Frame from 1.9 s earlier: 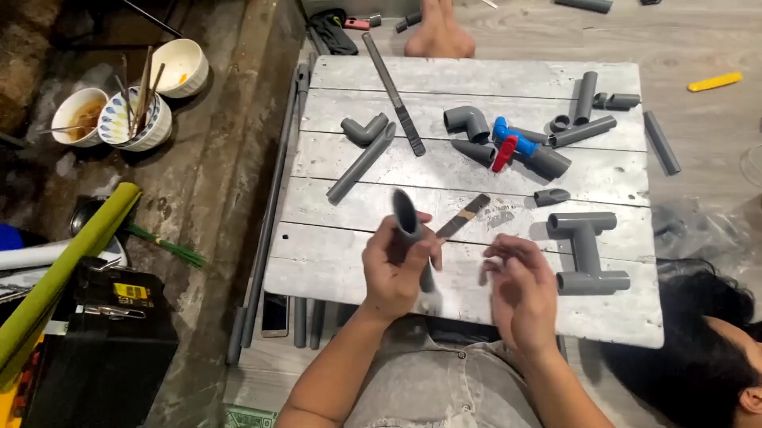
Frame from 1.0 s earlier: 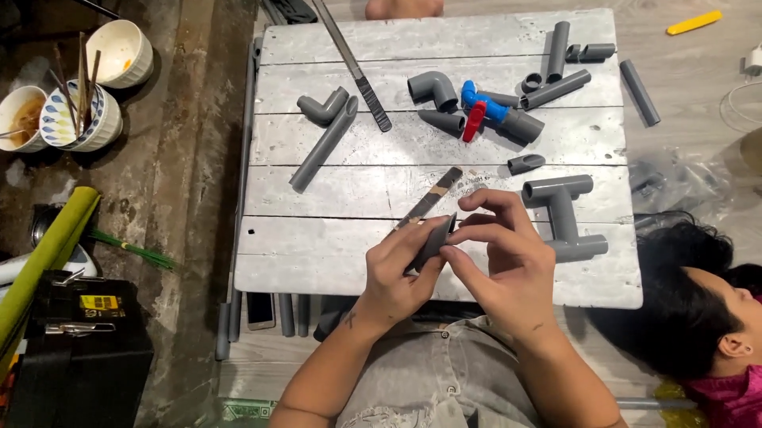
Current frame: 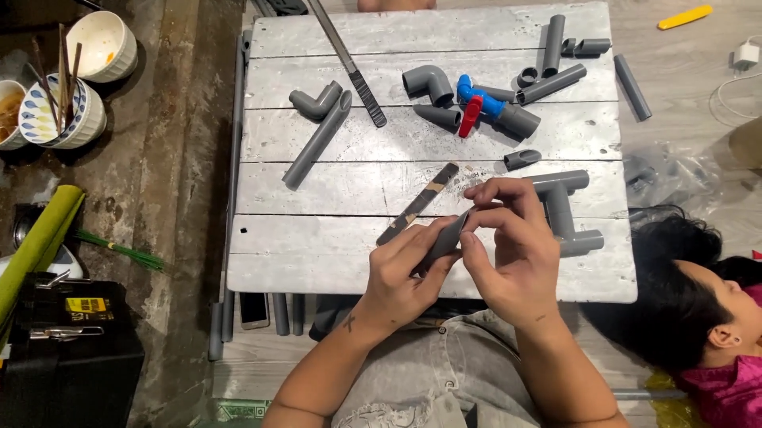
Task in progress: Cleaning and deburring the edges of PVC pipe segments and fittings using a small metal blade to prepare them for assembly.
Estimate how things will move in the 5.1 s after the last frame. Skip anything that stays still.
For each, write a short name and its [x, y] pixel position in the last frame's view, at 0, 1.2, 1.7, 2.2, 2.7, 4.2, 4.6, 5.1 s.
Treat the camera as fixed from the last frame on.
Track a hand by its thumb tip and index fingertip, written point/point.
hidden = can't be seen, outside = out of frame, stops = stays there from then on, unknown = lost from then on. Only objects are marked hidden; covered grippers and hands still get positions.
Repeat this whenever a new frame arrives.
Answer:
gray PVC pipe with angled cut end: [441, 245] [425, 243] [408, 231] [412, 234] [418, 238] [382, 232] [370, 229] [385, 233]
small flat metal blade with tape band: [418, 204] [418, 204] [418, 204] [418, 204] [418, 204] [423, 234] [411, 252] [414, 238]
left hand: [458, 247]/[458, 214] [449, 245]/[441, 211] [421, 241]/[427, 214] [431, 233]/[426, 206] [438, 237]/[430, 204] [391, 227]/[395, 206] [391, 226]/[377, 207] [402, 236]/[390, 217]
right hand: [461, 226]/[463, 232] [445, 231]/[443, 234] [446, 212]/[456, 212] [426, 217]/[428, 217] [438, 217]/[443, 220] [424, 241]/[407, 184] [413, 275]/[393, 213] [418, 264]/[396, 201]

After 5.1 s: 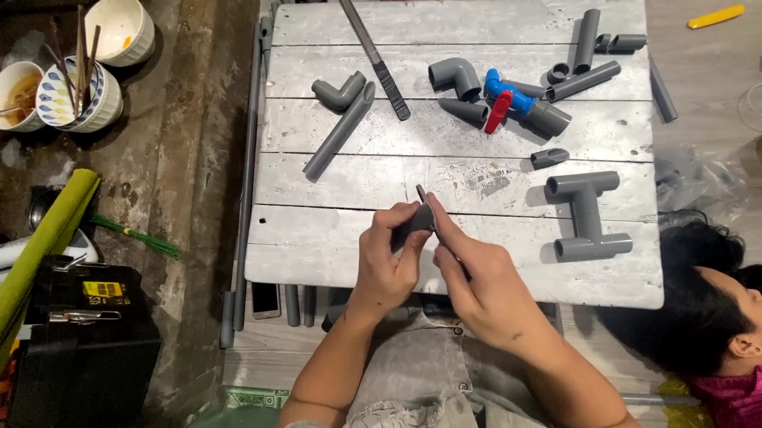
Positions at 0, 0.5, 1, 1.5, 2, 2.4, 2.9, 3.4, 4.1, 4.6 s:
gray PVC pipe with angled cut end: [408, 228] [392, 205] [433, 229] [427, 239] [423, 244] [417, 245] [420, 241] [423, 234] stops
small flat metal blade with tape band: [441, 234] [484, 257] [477, 239] [453, 240] [436, 239] [468, 238] [488, 247] [514, 265] [492, 256] [500, 264]
left hand: [426, 232]/[415, 212] [413, 202]/[398, 183] [448, 231]/[438, 205] [428, 228]/[419, 206] [421, 228]/[411, 207] [405, 218]/[419, 198] [418, 226]/[434, 203] [425, 225]/[438, 202] [427, 238]/[445, 215] [427, 231]/[442, 213]
right hand: [445, 261]/[425, 197] [481, 281]/[452, 229] [471, 265]/[448, 195] [454, 264]/[436, 197] [437, 271]/[431, 207] [464, 259]/[444, 206] [486, 267]/[454, 218] [511, 288]/[484, 236] [495, 276]/[461, 229] [498, 285]/[469, 235]

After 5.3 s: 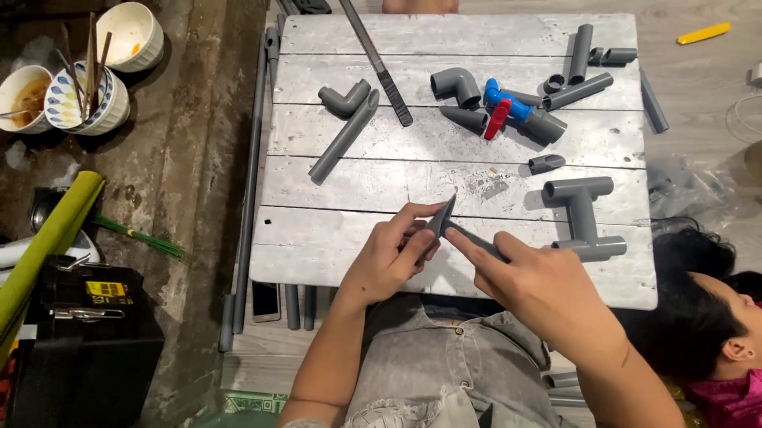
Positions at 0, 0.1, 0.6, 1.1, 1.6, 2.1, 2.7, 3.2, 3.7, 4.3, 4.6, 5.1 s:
gray PVC pipe with angled cut end: [429, 234] [433, 238] [426, 230] [429, 226] [427, 229] [415, 223] [424, 217] [444, 229] [431, 214] [430, 225] [421, 253] [421, 263]
small flat metal blade with tape band: [488, 247] [494, 249] [503, 254] [471, 237] [468, 251] [470, 254] [474, 241] [472, 231] [450, 235] [449, 219] [463, 227] [473, 219]
left hand: [427, 236]/[445, 213] [436, 240]/[452, 218] [433, 228]/[444, 205] [432, 228]/[439, 200] [434, 231]/[438, 197] [426, 223]/[429, 191] [433, 219]/[431, 187] [452, 230]/[454, 200] [426, 208]/[430, 181] [425, 208]/[435, 192] [424, 210]/[442, 198] [424, 218]/[445, 210]
right hand: [482, 272]/[454, 225] [491, 274]/[463, 229] [500, 278]/[472, 232] [483, 262]/[454, 215] [484, 261]/[446, 222] [484, 261]/[448, 228] [484, 249]/[459, 206] [484, 236]/[458, 196] [460, 251]/[443, 204] [448, 236]/[441, 184] [456, 235]/[439, 191] [476, 233]/[448, 190]

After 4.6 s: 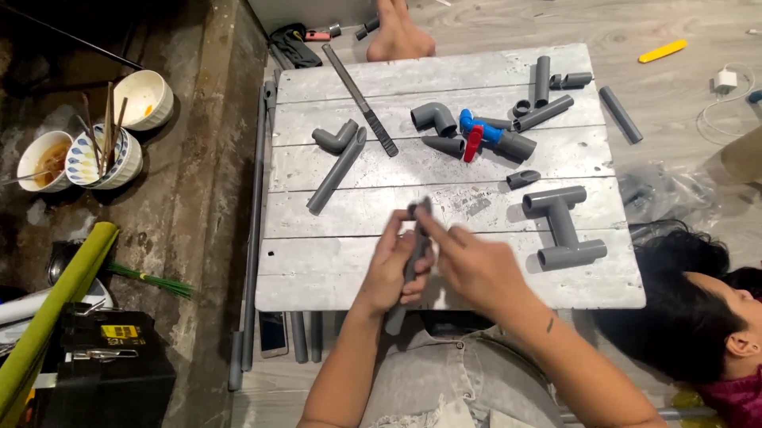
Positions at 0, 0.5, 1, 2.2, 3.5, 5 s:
gray PVC pipe with angled cut end: [410, 267] [409, 276] [409, 277] [412, 242] stops
small flat metal blade with tape band: [445, 240] [452, 232] [449, 242] [477, 218] [435, 226] [424, 221]
left hand: [408, 228]/[424, 216] [408, 235]/[427, 226] [408, 236]/[430, 228] [424, 243]/[420, 225] stops
right hand: [441, 249]/[420, 210] [458, 245]/[426, 207] [454, 255]/[423, 214] [486, 213]/[470, 194] [451, 255]/[440, 228] [437, 247]/[426, 222]

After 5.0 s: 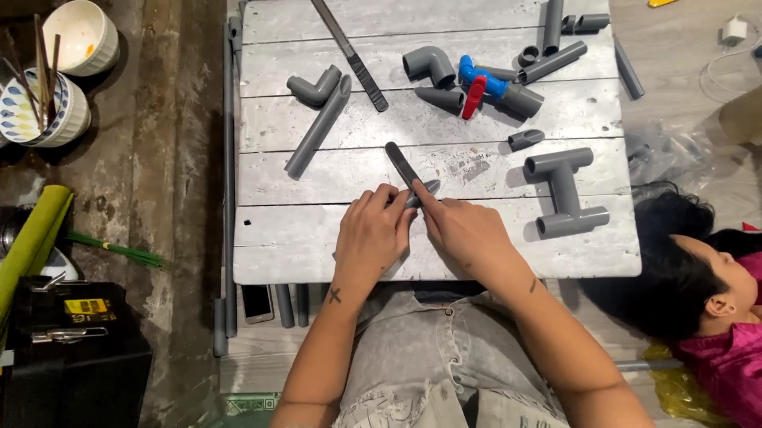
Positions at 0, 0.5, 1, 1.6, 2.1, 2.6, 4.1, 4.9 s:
gray PVC pipe with angled cut end: [398, 209] [397, 210] [397, 210] [396, 211] [402, 209] [436, 255] [447, 245] [458, 249]
small flat metal blade with tape band: [416, 187] [422, 197] [424, 183] [440, 185] [477, 165] [461, 192] stops
left hand: [414, 207]/[411, 193] [412, 208]/[409, 193] [415, 207]/[411, 192] [415, 208]/[411, 193] [417, 212]/[414, 192] [440, 268]/[451, 236] [461, 255]/[463, 227] [425, 249]/[432, 241]
right hand: [429, 214]/[418, 187] [435, 229]/[423, 199] [435, 211]/[427, 183] [449, 214]/[439, 185] [498, 205]/[483, 166] [497, 254]/[483, 219] [465, 255]/[455, 225] [441, 256]/[435, 222]

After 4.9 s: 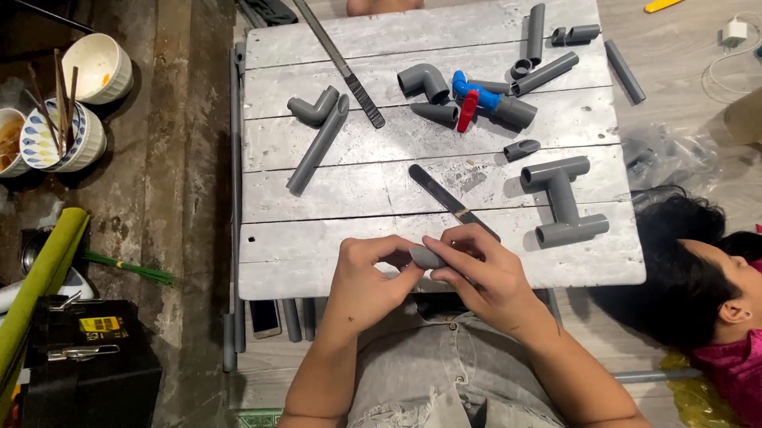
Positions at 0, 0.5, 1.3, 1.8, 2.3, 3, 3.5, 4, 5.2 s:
gray PVC pipe with angled cut end: [450, 263] [456, 258] [451, 260] [455, 251] [452, 258] [463, 261] [467, 258] [471, 267] [411, 238]
left hand: [419, 263]/[425, 255] [413, 259]/[416, 256] [423, 261]/[425, 256] [410, 227]/[419, 203] [425, 256]/[425, 252] [414, 260]/[420, 249] [410, 263]/[418, 255] [438, 244]/[441, 239] [415, 236]/[417, 223]
right hand: [432, 270]/[426, 237] [454, 255]/[435, 233] [438, 264]/[430, 233] [461, 245]/[440, 225] [435, 261]/[433, 231] [430, 264]/[423, 235] [433, 262]/[432, 235] [473, 244]/[452, 215] [457, 208]/[461, 183]

